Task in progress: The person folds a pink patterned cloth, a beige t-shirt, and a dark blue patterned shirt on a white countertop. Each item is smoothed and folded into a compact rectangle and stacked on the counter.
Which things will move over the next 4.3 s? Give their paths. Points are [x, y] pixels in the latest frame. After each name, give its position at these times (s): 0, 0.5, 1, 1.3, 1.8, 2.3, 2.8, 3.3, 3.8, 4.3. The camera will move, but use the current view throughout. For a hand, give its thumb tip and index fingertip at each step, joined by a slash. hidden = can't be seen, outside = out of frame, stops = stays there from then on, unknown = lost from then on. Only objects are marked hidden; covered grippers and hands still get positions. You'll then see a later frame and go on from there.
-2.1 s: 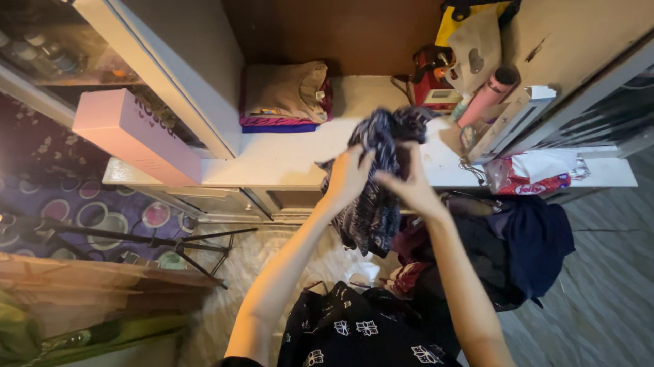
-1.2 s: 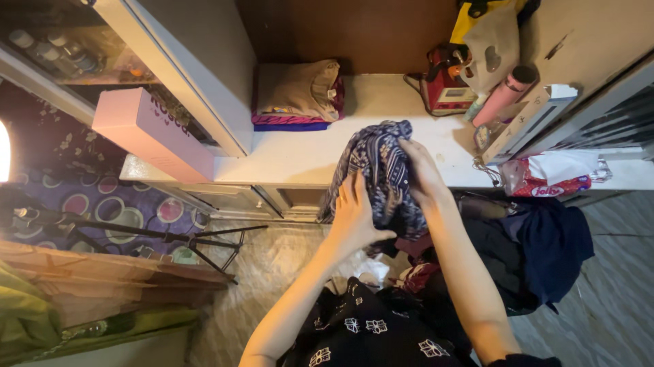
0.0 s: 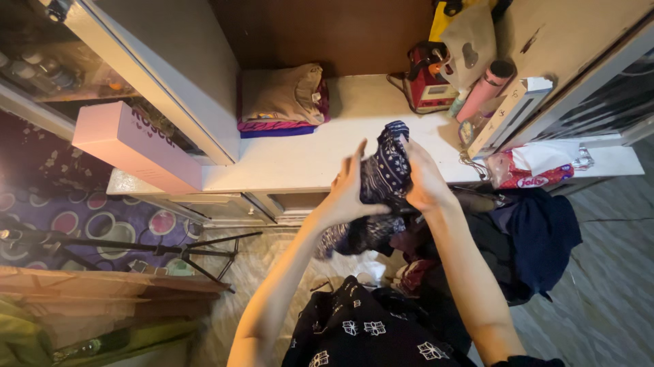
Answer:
dark blue patterned shirt: [382, 187] [373, 196] [361, 185] [385, 194] [353, 193] [377, 180] [348, 192] [353, 192] [392, 217] [383, 215]
left hand: [387, 207]/[361, 144] [363, 162]/[366, 160] [330, 154]/[282, 121] [351, 177]/[362, 154] [342, 153]/[348, 124] [345, 188]/[347, 164] [332, 177]/[350, 169] [304, 170]/[294, 171] [382, 202]/[375, 192] [371, 196]/[387, 192]
right hand: [406, 138]/[391, 135] [382, 187]/[408, 129] [398, 147]/[393, 140] [389, 175]/[391, 148] [388, 177]/[382, 158] [419, 149]/[419, 124] [390, 197]/[384, 194] [414, 150]/[414, 151] [388, 188]/[399, 181] [439, 175]/[433, 154]

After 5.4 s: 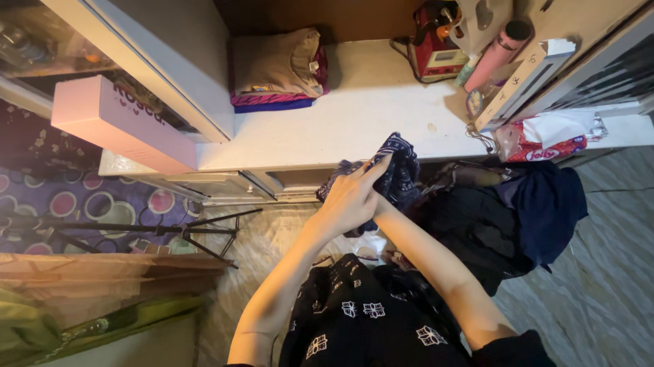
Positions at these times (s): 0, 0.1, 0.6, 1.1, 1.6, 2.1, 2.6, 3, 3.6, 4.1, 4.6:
dark blue patterned shirt: [393, 178] [395, 180] [402, 179] [359, 187] [367, 177] [364, 182] [363, 175] [366, 174] [368, 188] [377, 181] [386, 166]
left hand: [372, 193]/[389, 153] [370, 194]/[387, 155] [381, 199]/[399, 158] [338, 173]/[351, 144] [377, 177]/[354, 151] [354, 145]/[353, 148] [359, 148]/[339, 136] [360, 157]/[346, 140] [349, 168]/[341, 135] [348, 187]/[377, 143] [361, 193]/[384, 149]
right hand: [372, 186]/[390, 150] [367, 186]/[385, 151] [375, 188]/[377, 163] [368, 170]/[372, 174] [389, 134]/[385, 156] [381, 163]/[392, 149] [409, 137]/[408, 136] [406, 128]/[404, 134] [392, 140]/[409, 142] [411, 138]/[424, 132] [347, 169]/[343, 166]

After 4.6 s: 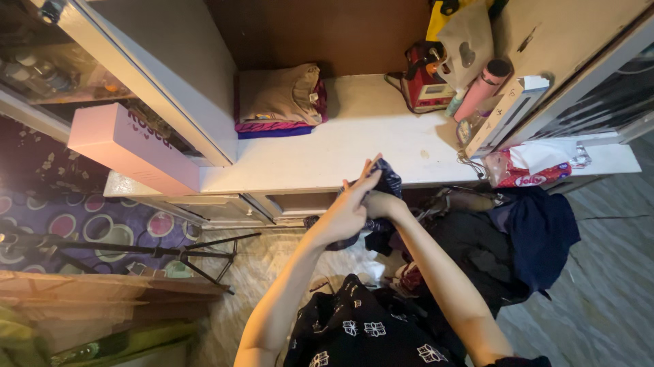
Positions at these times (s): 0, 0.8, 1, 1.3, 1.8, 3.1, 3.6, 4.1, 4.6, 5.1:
dark blue patterned shirt: [380, 188] [365, 190] [366, 176] [371, 188] [365, 182] [360, 192] [372, 198] [350, 208] [353, 191] [380, 219]
left hand: [357, 212]/[378, 171] [348, 179]/[353, 171] [342, 162]/[348, 148] [368, 200]/[334, 149] [350, 151]/[342, 167] [302, 168]/[289, 155] [381, 206]/[378, 187] [332, 187]/[333, 163] [349, 202]/[356, 183] [382, 257]/[390, 235]
right hand: [344, 190]/[340, 188] [383, 189]/[412, 116] [363, 217]/[361, 180] [379, 173]/[372, 167] [376, 208]/[383, 183] [411, 152]/[410, 145] [380, 170]/[379, 148] [382, 186]/[387, 180] [384, 178]/[385, 168] [379, 220]/[376, 197]

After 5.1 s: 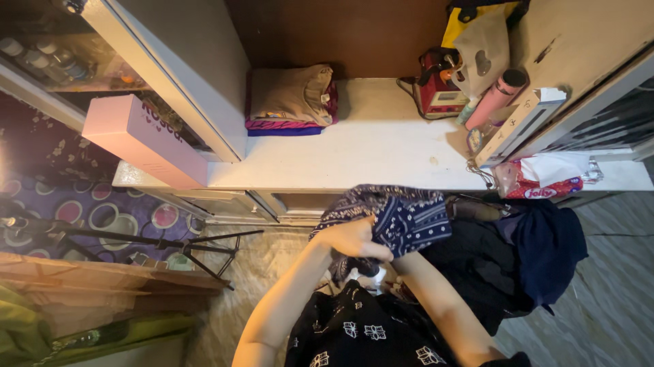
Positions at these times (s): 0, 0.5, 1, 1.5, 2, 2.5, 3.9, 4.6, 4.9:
dark blue patterned shirt: [386, 219] [376, 214] [347, 203] [365, 200] [370, 198] [372, 205] [378, 209] [359, 213] [370, 186]
left hand: [387, 257]/[396, 235] [378, 222]/[388, 200] [316, 188]/[314, 184] [385, 218]/[358, 161] [352, 168]/[358, 168] [369, 177]/[360, 175] [377, 195]/[367, 194] [378, 165]/[370, 165] [365, 188]/[353, 181]
right hand: [384, 219]/[383, 196] [366, 206]/[358, 186] [395, 190]/[394, 188] [378, 181]/[374, 168] [393, 165]/[400, 155] [397, 155]/[400, 153] [381, 181]/[391, 174] [386, 190]/[379, 167] [401, 160]/[396, 149]

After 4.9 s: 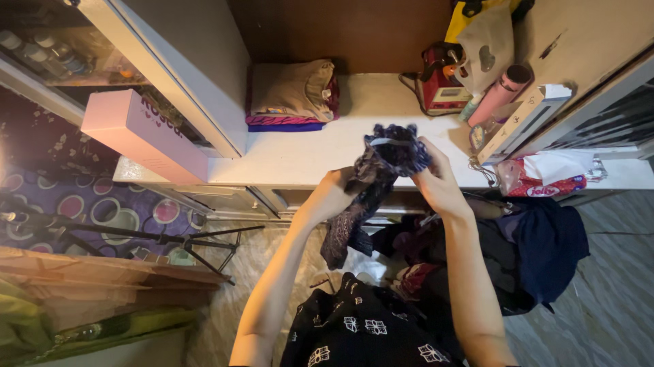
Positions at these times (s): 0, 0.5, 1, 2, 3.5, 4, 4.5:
dark blue patterned shirt: [372, 183] [381, 177] [436, 168] [401, 179] [340, 150] [339, 145] [360, 133]
left hand: [367, 186]/[355, 179] [347, 159]/[329, 137] [337, 208]/[334, 197] [270, 176]/[262, 152] [363, 214]/[358, 213] [327, 191]/[331, 191] [275, 129]/[289, 121]
right hand: [403, 158]/[398, 147] [382, 189]/[381, 172] [447, 162]/[454, 144] [497, 149]/[494, 147] [395, 204]/[401, 204] [402, 181]/[403, 181] [441, 137]/[455, 101]

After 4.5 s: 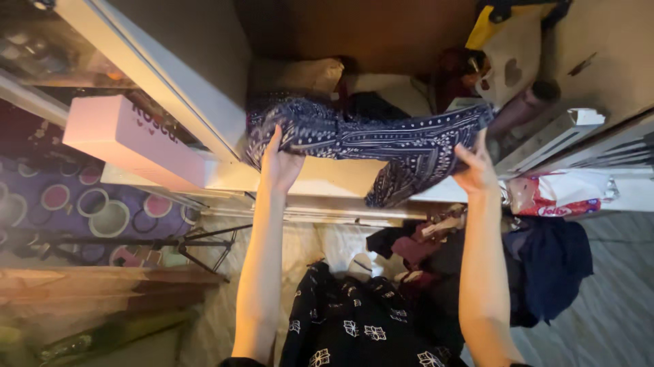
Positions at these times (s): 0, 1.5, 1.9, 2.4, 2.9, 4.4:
dark blue patterned shirt: [368, 138] [337, 140] [343, 149] [343, 154] [349, 158] [364, 161]
left hand: [277, 127]/[293, 119] [321, 176]/[317, 166] [325, 195]/[322, 187] [325, 204]/[322, 185] [321, 212]/[321, 205] [307, 168]/[309, 165]
right hand: [456, 149]/[474, 111] [394, 174]/[416, 164] [435, 123]/[438, 120] [427, 185]/[432, 185] [422, 214]/[434, 214] [437, 210]/[436, 184]

